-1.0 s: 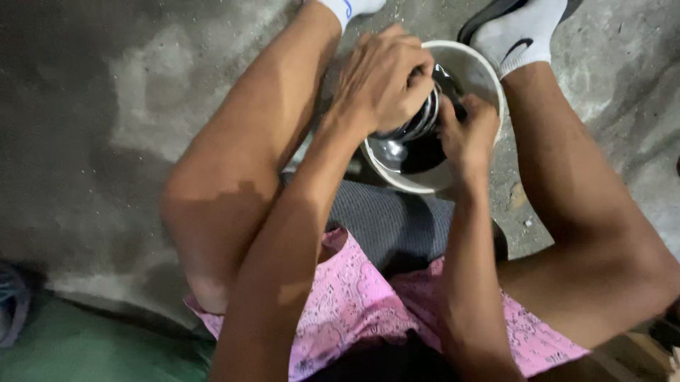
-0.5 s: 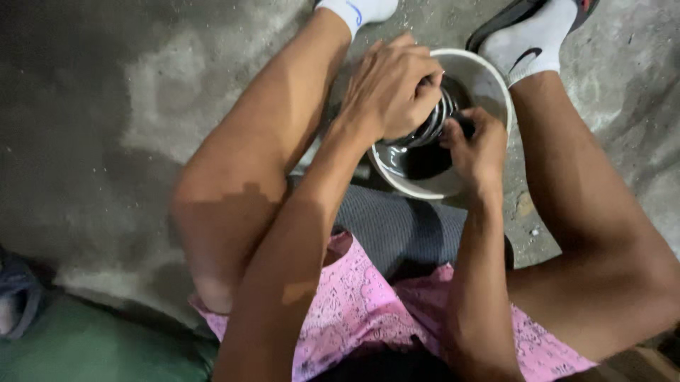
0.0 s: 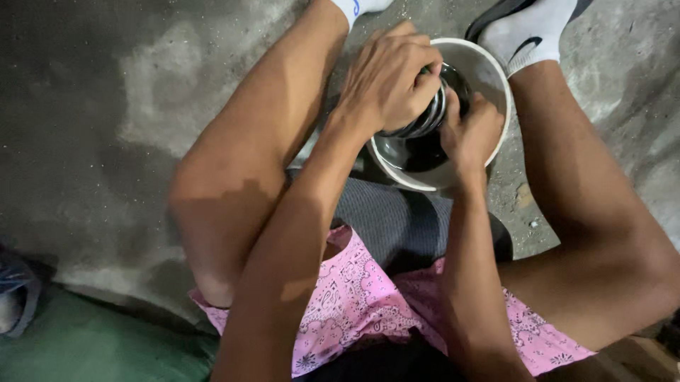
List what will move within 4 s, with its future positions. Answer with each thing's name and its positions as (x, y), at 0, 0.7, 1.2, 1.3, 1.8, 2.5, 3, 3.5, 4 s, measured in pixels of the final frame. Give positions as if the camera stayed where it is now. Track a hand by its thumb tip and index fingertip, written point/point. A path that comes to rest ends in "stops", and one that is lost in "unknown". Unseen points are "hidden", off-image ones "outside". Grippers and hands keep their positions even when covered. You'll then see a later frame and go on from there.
dark scrubbing pad: (464, 107) (464, 128) (419, 156) (437, 157) (467, 112) (472, 92) (473, 110) (472, 105) (472, 116)
right hand: (448, 93)/(463, 108) (449, 125)/(458, 126) (419, 162)/(412, 148) (447, 162)/(439, 144) (454, 110)/(463, 107) (457, 78)/(458, 87) (454, 102)/(464, 110) (454, 104)/(467, 116) (452, 109)/(479, 95)

